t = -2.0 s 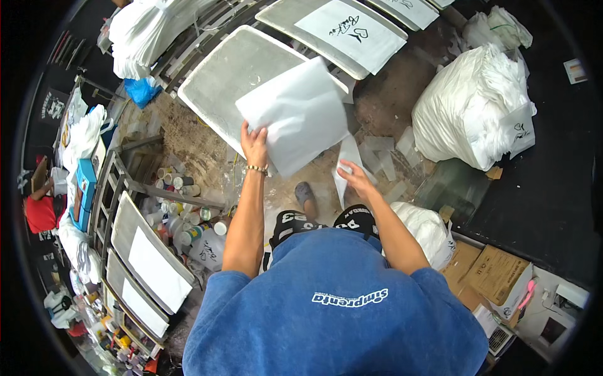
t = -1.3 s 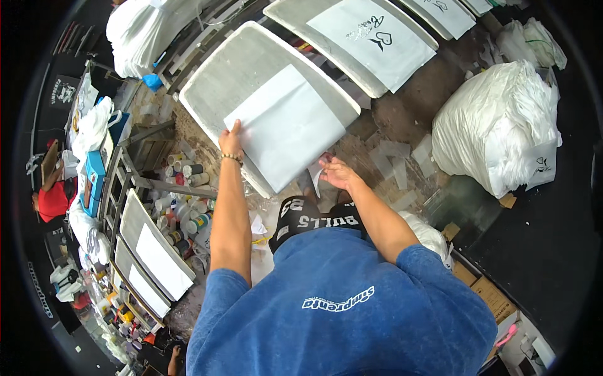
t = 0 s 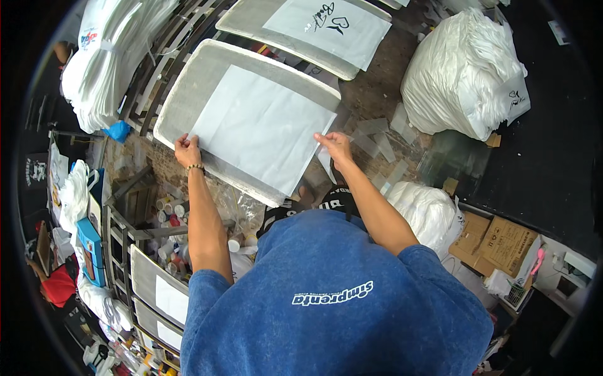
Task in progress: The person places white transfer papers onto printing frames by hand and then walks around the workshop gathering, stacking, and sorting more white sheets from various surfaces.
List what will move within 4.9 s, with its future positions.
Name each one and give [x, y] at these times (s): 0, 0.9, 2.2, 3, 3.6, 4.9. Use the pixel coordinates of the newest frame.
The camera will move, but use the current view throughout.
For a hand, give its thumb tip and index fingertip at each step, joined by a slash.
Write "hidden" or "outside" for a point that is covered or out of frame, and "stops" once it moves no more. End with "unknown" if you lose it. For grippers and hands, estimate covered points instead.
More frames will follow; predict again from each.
blank white sheet: [326, 164] [327, 161] [333, 154] [339, 150] [424, 135] [416, 236]
white sheet with black heart logo: [328, 23] [328, 23] [328, 23] [328, 23] [327, 24] [511, 35]
left hand: [195, 133]/[187, 133] [197, 131]/[189, 132] [284, 90]/[270, 71] [246, 125]/[224, 115] [342, 67]/[345, 72] [532, 34]/[526, 30]
right hand: [315, 134]/[322, 139] [318, 129]/[324, 136] [319, 134]/[329, 142] [322, 132]/[326, 135] [429, 143]/[430, 140] [410, 254]/[417, 250]

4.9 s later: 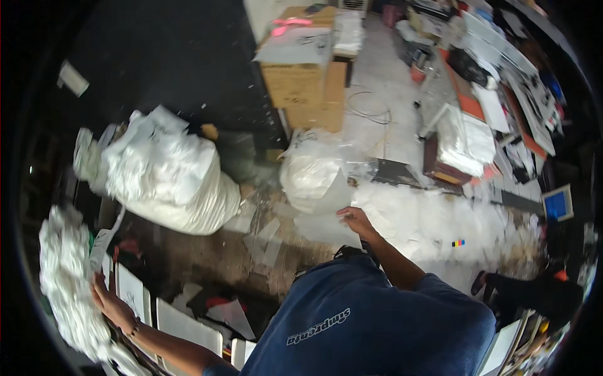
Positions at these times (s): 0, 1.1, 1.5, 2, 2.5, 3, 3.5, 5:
blank white sheet: [325, 221] [443, 137] [421, 72] [414, 49] [405, 36] [403, 25] [391, 13] [384, 8]
white sheet with black heart logo: [104, 244] [453, 34] [428, 3] outside outside outside outside [374, 7]
left hand: [94, 282]/[93, 271] [426, 38]/[428, 38] [406, 12]/[410, 14] outside/[396, 1] outside [379, 0]/[381, 2] [367, 3]/[369, 5] [337, 17]/[328, 17]
right hand: [346, 217]/[339, 211] [456, 113]/[441, 124] [447, 61]/[425, 64] [431, 43]/[419, 43] [415, 32]/[409, 33] [417, 23]/[413, 24] [405, 6]/[400, 10] [390, 2]/[391, 11]

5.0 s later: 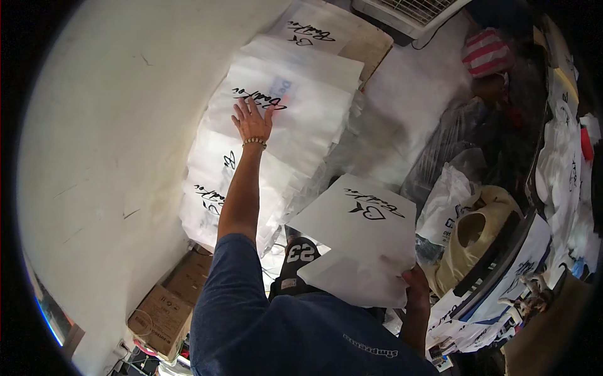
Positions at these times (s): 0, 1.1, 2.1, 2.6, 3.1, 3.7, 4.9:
blank white sheet: [356, 277] [361, 204] [354, 228] [325, 259] [285, 298] [341, 242] [304, 253]
white sheet with black heart logo: [363, 211] [340, 96] [246, 100] [244, 112] [244, 112] [249, 102] [246, 154]
left hand: [271, 105]/[247, 96] [293, 62]/[305, 55] [218, 127]/[220, 132] [289, 233]/[292, 236] [255, 206]/[261, 208] [227, 125]/[225, 134] [257, 201]/[263, 203]
right hand: [406, 272]/[397, 253] [397, 167]/[385, 165] [368, 218]/[391, 189] [330, 229]/[317, 193] [296, 287]/[280, 271] [360, 237]/[355, 223] [314, 245]/[300, 233]

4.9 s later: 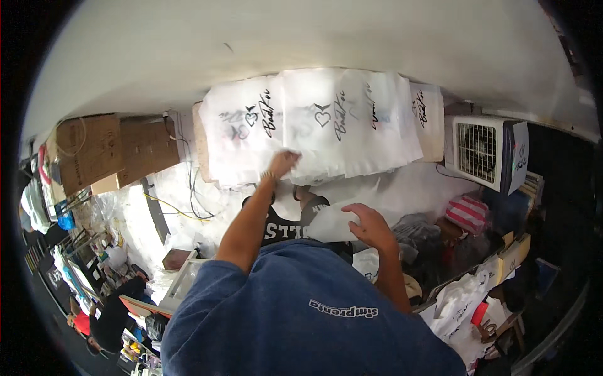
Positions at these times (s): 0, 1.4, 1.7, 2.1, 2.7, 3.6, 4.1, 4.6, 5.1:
blank white sheet: [337, 221] [85, 263] [71, 249] [63, 247] [55, 227] [41, 161] [48, 156] stops
left hand: [299, 152]/[295, 155] [89, 284]/[88, 281] [69, 271]/[70, 268] [63, 268]/[63, 267] [48, 239]/[49, 238] [37, 175]/[38, 176] [45, 170]/[46, 172] stops
right hand: [353, 222]/[347, 208] [85, 241]/[78, 225] [70, 225]/[73, 224] [72, 229]/[71, 224] [61, 210]/[62, 203] [43, 146]/[45, 142] [48, 142]/[50, 135] stops

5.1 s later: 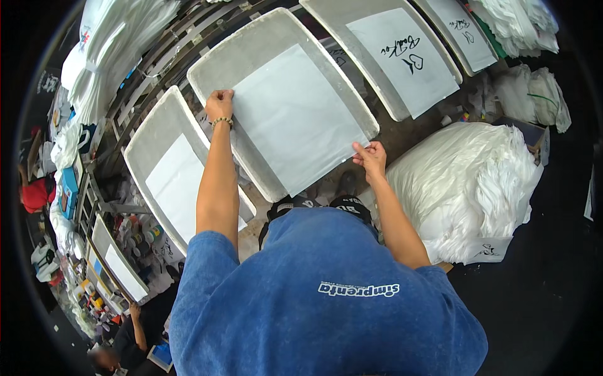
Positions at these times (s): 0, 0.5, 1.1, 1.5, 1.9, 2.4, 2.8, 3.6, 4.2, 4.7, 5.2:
blank white sheet: [295, 118] [304, 117] [295, 115] [294, 113] [282, 122] [282, 122] [282, 122] [282, 122] [282, 122] hidden hidden
white sheet with black heart logo: [403, 58] [403, 58] [403, 58] [403, 58] [403, 58] [403, 58] [403, 58] [402, 56] outside [252, 320] outside
left hand: [230, 89]/[226, 91] [263, 94]/[253, 84] [297, 81]/[283, 60] [300, 127]/[288, 106] [386, 130]/[381, 137] [394, 142]/[386, 146] [400, 136]/[391, 141] [411, 80]/[416, 89] [367, 96]/[389, 103] outside outside
right hand: [355, 142]/[366, 143] [354, 142]/[365, 144] [331, 136]/[337, 115] [312, 136]/[316, 112] [455, 79]/[467, 82] [460, 37]/[468, 33] [461, 34]/[467, 31] [451, 74]/[451, 81] unknown

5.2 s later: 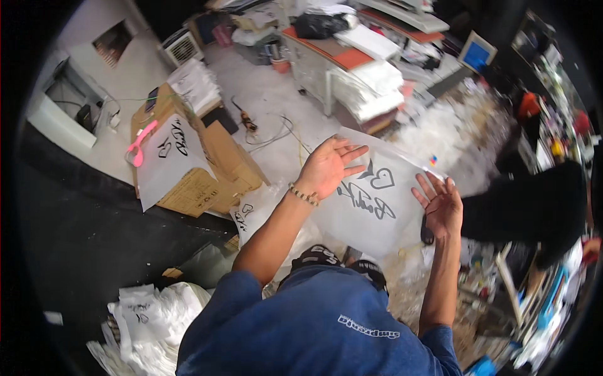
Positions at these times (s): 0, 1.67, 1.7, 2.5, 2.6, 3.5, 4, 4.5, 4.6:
white sheet with black heart logo: [369, 193] [206, 32] [205, 31] [173, 47] [172, 47] [186, 75] [166, 60] [181, 81] [183, 82]
left hand: [337, 138]/[346, 142] [183, 35]/[185, 36] [181, 36]/[183, 36] [158, 53]/[159, 53] [157, 54]/[159, 54] [179, 80]/[179, 81] [162, 63]/[162, 65] [193, 71]/[193, 73] [195, 71]/[195, 74]
right hand: [453, 178]/[440, 173] [223, 18]/[222, 20] [220, 18]/[219, 20] [182, 36]/[182, 38] [182, 36]/[182, 38] [195, 62]/[196, 64] [173, 48]/[173, 49] [190, 65]/[191, 65] [191, 66]/[193, 66]

